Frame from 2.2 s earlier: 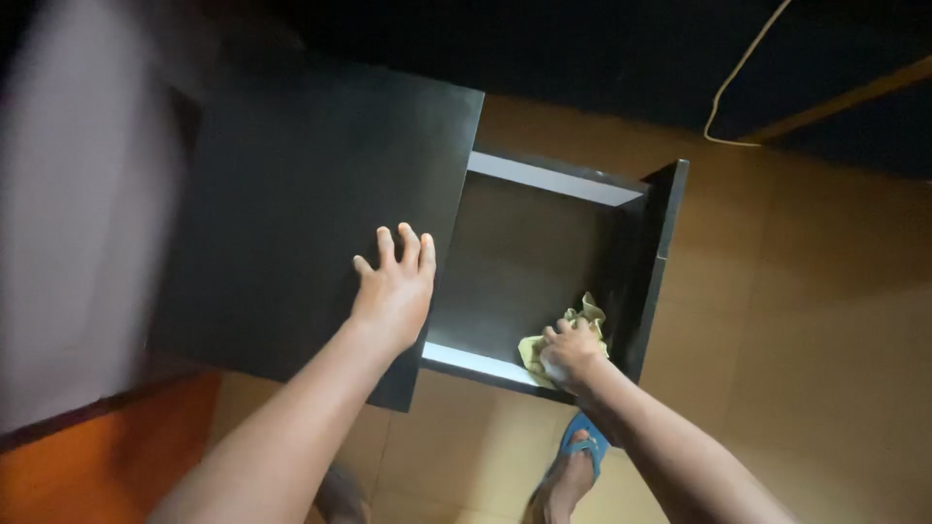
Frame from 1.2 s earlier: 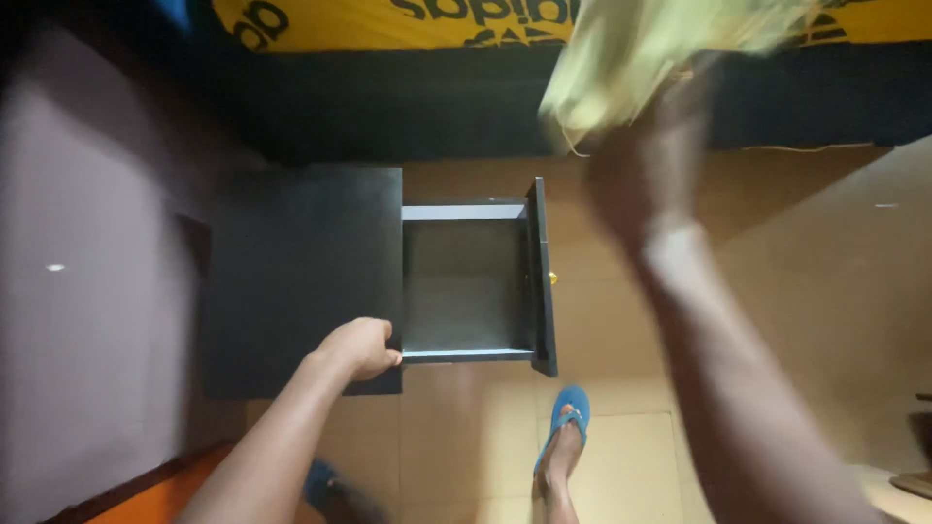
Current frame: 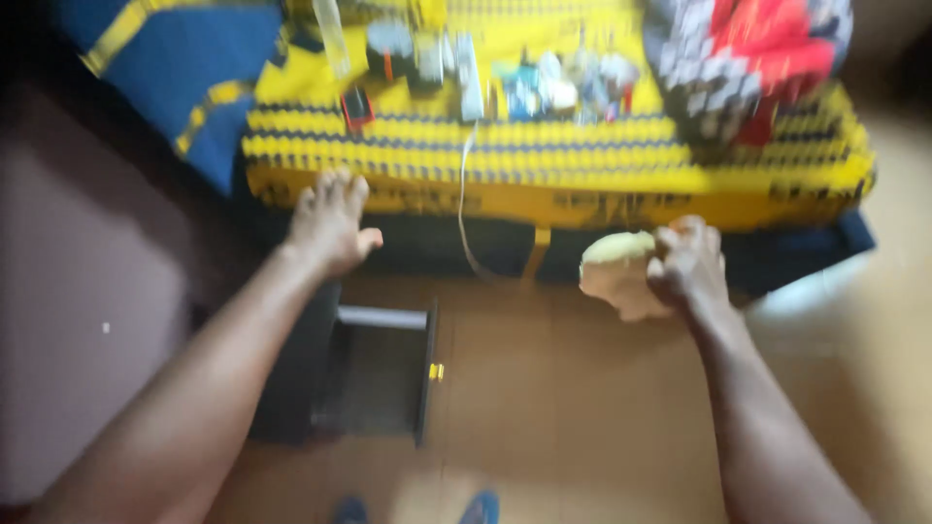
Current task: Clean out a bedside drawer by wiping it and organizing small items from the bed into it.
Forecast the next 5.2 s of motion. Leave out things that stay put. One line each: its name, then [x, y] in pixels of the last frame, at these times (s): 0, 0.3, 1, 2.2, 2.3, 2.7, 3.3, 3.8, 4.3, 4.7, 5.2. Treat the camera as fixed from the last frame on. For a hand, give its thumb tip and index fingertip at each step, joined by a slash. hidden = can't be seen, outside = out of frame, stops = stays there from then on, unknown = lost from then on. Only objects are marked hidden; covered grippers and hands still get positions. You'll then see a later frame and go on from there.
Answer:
pale yellow cleaning cloth: [620, 274] [634, 223] [645, 142] [674, 54] [665, 57] [671, 65] [649, 15] outside outside outside outside
Vaseline lotion bottle: [555, 84] [555, 84] [555, 84] [555, 84] [555, 84] [551, 98] [575, 48] outside outside [612, 36] outside
left hand: [378, 239]/[355, 180] [395, 196]/[381, 134] [420, 143]/[405, 98] [567, 102]/[556, 100] [570, 104]/[559, 108] [567, 118]/[560, 132] [569, 63]/[565, 67] outside outside [617, 38]/[616, 37] [572, 14]/[574, 9]
right hand: [656, 262]/[656, 241] [674, 204]/[670, 191] [679, 117]/[673, 109] [681, 44]/[696, 47] [673, 46]/[689, 51] [681, 55]/[691, 61] outside/[652, 3] outside outside outside [659, 2]/outside

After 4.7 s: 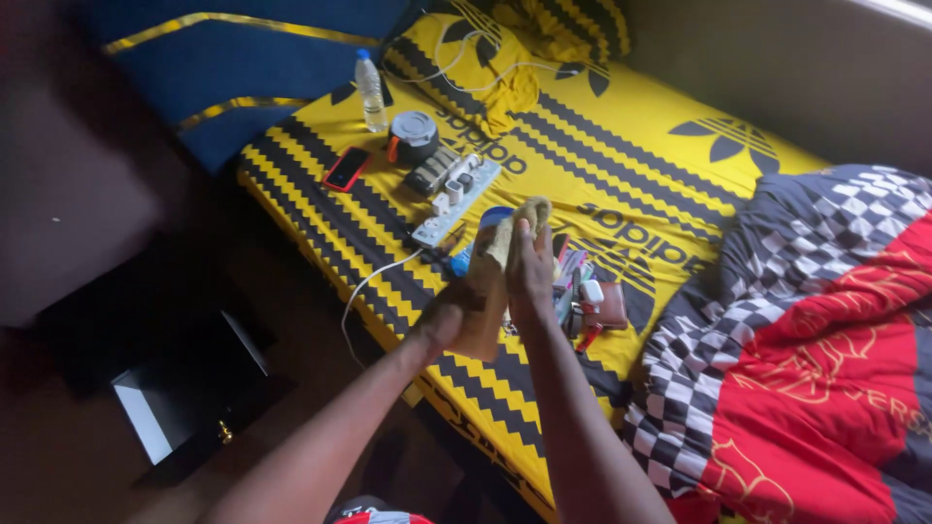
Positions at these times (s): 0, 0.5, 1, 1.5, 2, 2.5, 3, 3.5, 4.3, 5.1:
pale yellow cleaning cloth: [520, 233] [349, 252] [189, 304] [86, 422] [118, 462] [151, 406] [193, 420] [202, 414] [203, 436] [230, 338]
Vaseline lotion bottle: [482, 284] [355, 195] [214, 280] [67, 338] [84, 402] [108, 389] [158, 404] [163, 406] [158, 404] [149, 397]
left hand: [471, 292]/[486, 288] [352, 247]/[397, 238] [161, 279]/[221, 267] outside/[56, 309] [74, 419]/[95, 372] [55, 463]/[43, 451] [112, 499]/[100, 500] outside outside outside
right hand: [525, 223]/[517, 214] [325, 321]/[331, 267] [183, 311]/[216, 270] [73, 408]/[97, 365] [73, 392]/[92, 406] [127, 400]/[144, 411] [157, 402]/[175, 402] [190, 401]/[203, 395] [177, 442]/[183, 434] [232, 325]/[233, 312]

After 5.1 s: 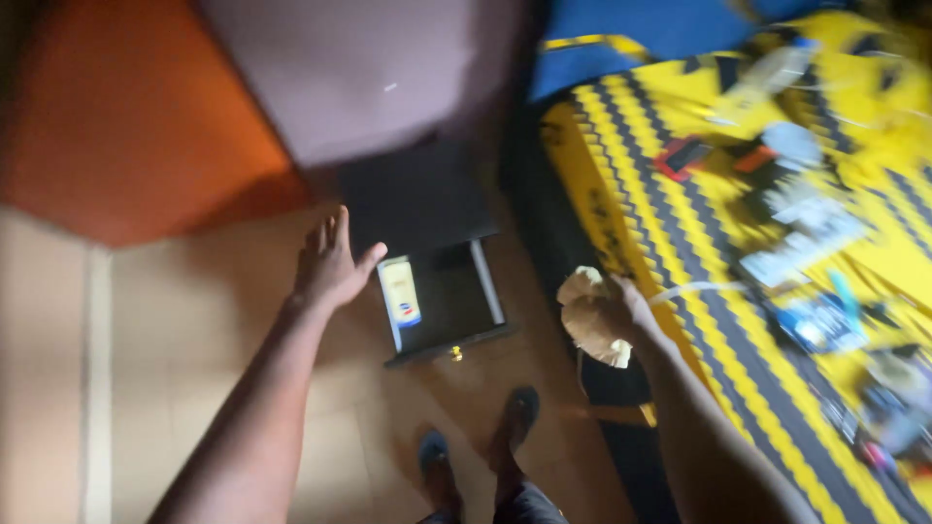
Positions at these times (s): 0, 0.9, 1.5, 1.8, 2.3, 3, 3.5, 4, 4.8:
pale yellow cleaning cloth: [591, 316] outside outside outside outside outside outside outside outside
white and pink medicine box: [930, 396] [930, 396] [930, 396] [930, 396] [930, 396] outside outside outside outside
left hand: [384, 248]/[340, 206] [822, 349]/[822, 265] outside [920, 390]/outside [898, 372]/[882, 361] outside outside outside outside
right hand: [604, 306]/[603, 291] outside outside outside outside outside outside outside outside

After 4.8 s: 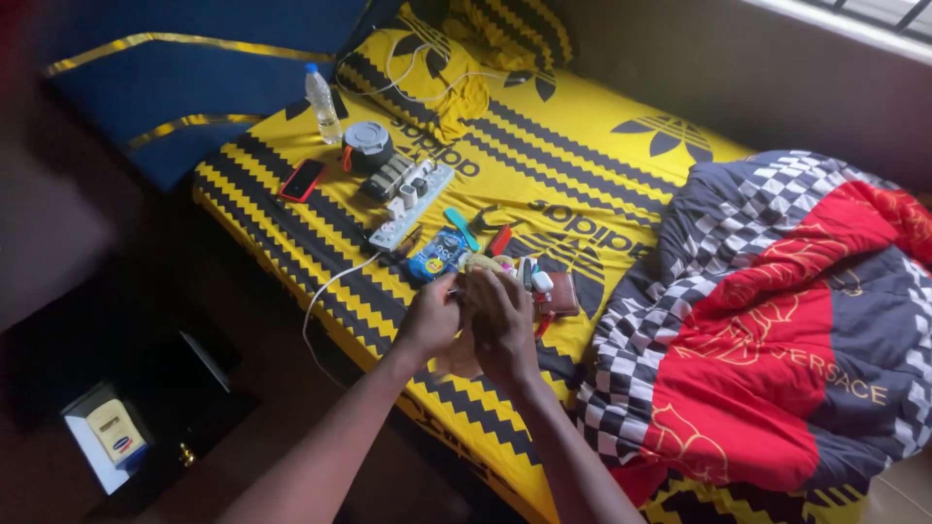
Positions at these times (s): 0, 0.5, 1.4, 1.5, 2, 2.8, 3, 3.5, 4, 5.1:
pale yellow cleaning cloth: [469, 317] [350, 349] [293, 374] [288, 360] [192, 429] [108, 515] [82, 456] [127, 372] [164, 376] [202, 361]
white and pink medicine box: [492, 268] [308, 295] [269, 323] [256, 321] [138, 334] [67, 416] [35, 415] [32, 455] [135, 447] [167, 411]
left hand: [466, 293]/[468, 276] [279, 294]/[289, 276] [218, 323]/[250, 303] [210, 327]/[234, 303] [140, 356]/[181, 339] [109, 461]/[70, 426] [53, 446]/[56, 438] [24, 477]/[34, 476] [135, 458]/[142, 459] [194, 414]/[203, 410]
right hand: [484, 315]/[481, 274] [360, 333]/[345, 295] [288, 311]/[279, 273] [286, 323]/[275, 288] [158, 393]/[152, 343] [52, 441]/[73, 445] [42, 414]/[50, 424] [82, 358]/[94, 357] [129, 366]/[150, 361] [179, 352]/[197, 351]

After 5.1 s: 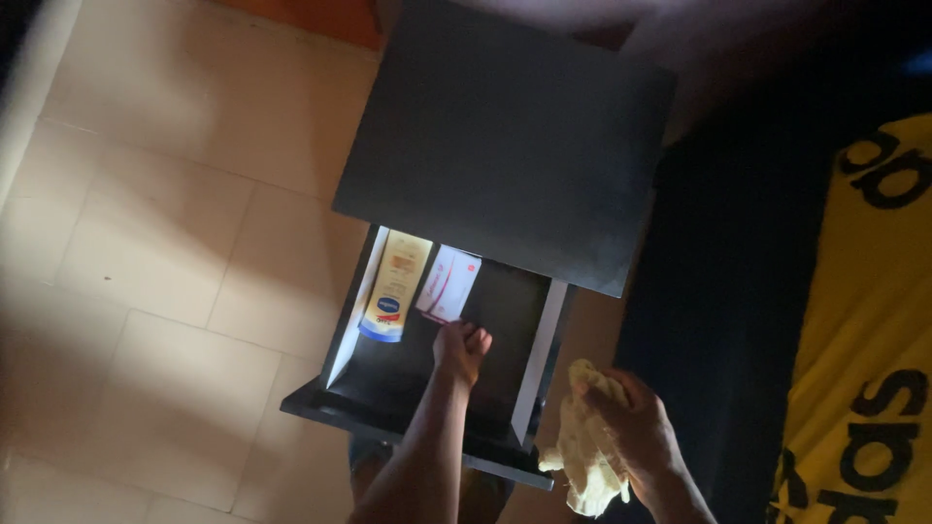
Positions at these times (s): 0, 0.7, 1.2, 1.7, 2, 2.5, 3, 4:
pale yellow cleaning cloth: [590, 441] outside outside hidden hidden hidden hidden outside
left hand: [462, 321]/[469, 321] [381, 328]/[378, 303] [621, 209]/[656, 77] unknown
right hand: [583, 384]/[588, 383] [780, 466]/[792, 443] outside unknown

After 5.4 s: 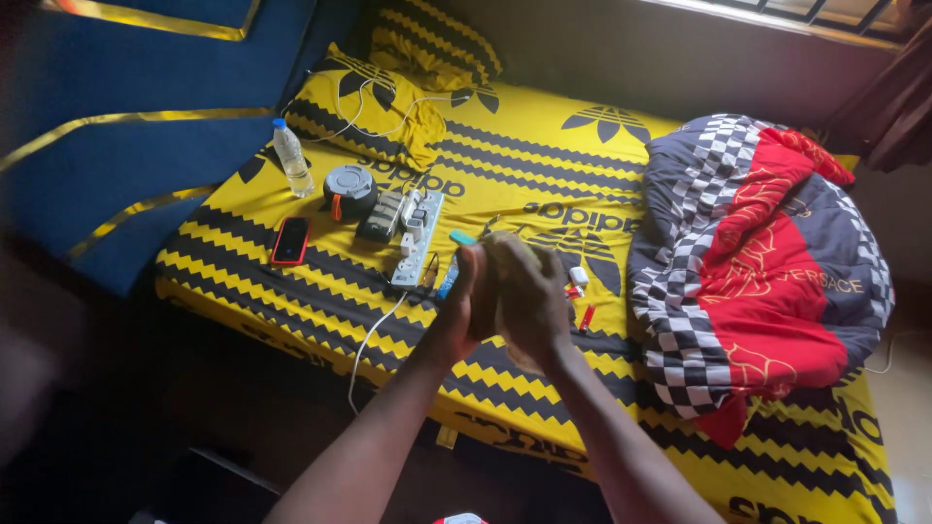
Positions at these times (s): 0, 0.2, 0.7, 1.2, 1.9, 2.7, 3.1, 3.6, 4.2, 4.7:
pale yellow cleaning cloth: [513, 298] [476, 293] [580, 299] [608, 279] [564, 331] [418, 425] outside outside outside outside
brown leather wallet: [484, 288] [473, 259] [538, 280] [564, 245] [496, 299] [359, 371] [273, 485] outside outside [194, 514]
left hand: [452, 239]/[503, 250] [438, 261]/[476, 282] [549, 299]/[557, 260] [565, 233]/[561, 222] [498, 283]/[480, 271] [311, 345]/[362, 331] [254, 476]/[254, 473] outside outside outside
right hand: [498, 284]/[498, 248] [470, 318]/[472, 278] [566, 261]/[549, 239] [603, 234]/[600, 215] [551, 270]/[531, 265] [382, 376]/[365, 349] [273, 505]/[285, 470] outside [209, 515]/[219, 519] [208, 510]/[222, 506]

